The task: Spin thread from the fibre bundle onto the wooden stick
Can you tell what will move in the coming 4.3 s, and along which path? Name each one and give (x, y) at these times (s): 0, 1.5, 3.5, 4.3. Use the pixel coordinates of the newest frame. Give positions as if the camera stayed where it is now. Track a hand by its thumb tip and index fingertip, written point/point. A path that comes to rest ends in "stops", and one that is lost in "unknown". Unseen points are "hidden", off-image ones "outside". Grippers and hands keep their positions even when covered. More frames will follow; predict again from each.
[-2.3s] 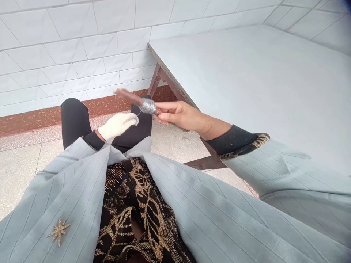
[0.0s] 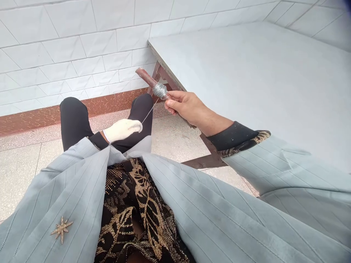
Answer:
wooden stick wound with grey thread: (160, 91) (149, 132) (148, 132) (149, 126)
left hand: (138, 128)/(139, 133) (132, 122)/(133, 124) stops
right hand: (160, 103)/(158, 106) (160, 134)/(156, 138) (158, 133)/(153, 135) (159, 128)/(153, 130)

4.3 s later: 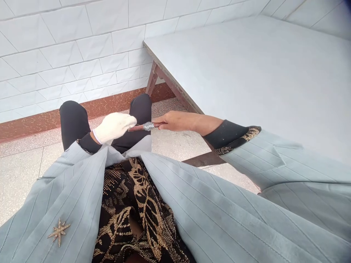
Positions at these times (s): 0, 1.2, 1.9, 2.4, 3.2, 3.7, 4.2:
wooden stick wound with grey thread: (148, 126) (147, 139) (148, 109) (145, 108) (146, 135) (157, 89) hidden
left hand: (130, 124)/(132, 126) (134, 125)/(135, 128) (137, 131)/(134, 133) (134, 121)/(137, 126) (131, 125)/(133, 128) (135, 130)/(137, 135) (129, 125)/(130, 127)
right hand: (158, 127)/(153, 129) (157, 141)/(151, 143) (158, 115)/(152, 114) (154, 119)/(146, 120) (157, 134)/(147, 136) (156, 101)/(153, 104) unknown

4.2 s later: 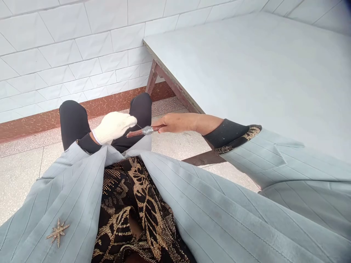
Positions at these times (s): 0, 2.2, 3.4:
wooden stick wound with grey thread: hidden (144, 111) (155, 90)

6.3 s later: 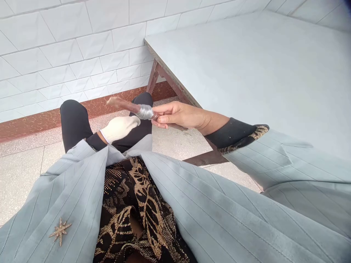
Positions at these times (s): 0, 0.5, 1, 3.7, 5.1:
wooden stick wound with grey thread: (145, 112) (149, 125) (145, 110) (146, 135) (149, 96)
right hand: (156, 123)/(148, 124) (161, 123)/(156, 126) (154, 121)/(147, 122) (159, 137)/(153, 138) (154, 108)/(149, 109)

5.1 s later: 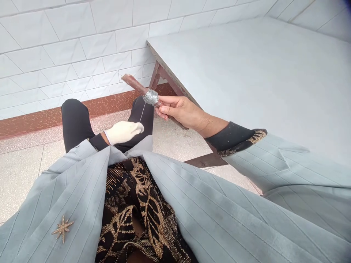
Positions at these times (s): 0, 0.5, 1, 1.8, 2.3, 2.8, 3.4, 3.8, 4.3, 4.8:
wooden stick wound with grey thread: (151, 97) (147, 141) (148, 121) (115, 93) (114, 102) (109, 109) (110, 100) (117, 123) (112, 101) (116, 100)
left hand: (138, 128)/(139, 130) (135, 120)/(137, 123) unknown
right hand: (156, 109)/(150, 110) (160, 144)/(151, 145) (156, 127)/(152, 131) (120, 97)/(122, 96) (119, 109)/(121, 111) (111, 110)/(113, 116) (111, 103)/(115, 108) (122, 124)/(126, 123) (112, 105)/(118, 109) (115, 102)/(118, 109)

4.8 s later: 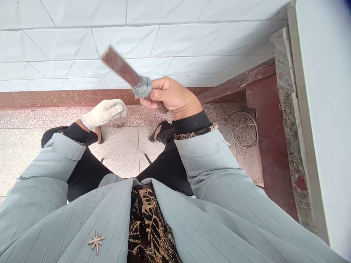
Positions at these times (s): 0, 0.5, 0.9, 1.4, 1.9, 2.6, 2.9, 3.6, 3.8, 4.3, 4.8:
wooden stick wound with grey thread: (143, 86) (138, 80) (134, 109) (152, 63) (131, 127) (137, 111) (134, 96) (134, 100) (146, 66) (133, 126) (144, 77)
left hand: (125, 106)/(123, 116) (126, 115)/(123, 121) (121, 109)/(120, 113) (127, 113)/(125, 120) (119, 104)/(119, 109) (123, 106)/(123, 113) (123, 103)/(122, 111) (126, 107)/(125, 113) (129, 116)/(127, 122) (124, 110)/(125, 114) (128, 115)/(126, 121)
right hand: (141, 92)/(141, 100) (135, 84)/(140, 93) (139, 112)/(144, 115) (148, 75)/(153, 83) (138, 128)/(144, 128) (143, 114)/(148, 114) (136, 106)/(139, 108) (137, 110)/(142, 111) (145, 77)/(148, 85) (142, 128)/(150, 126) (143, 86)/(149, 91)

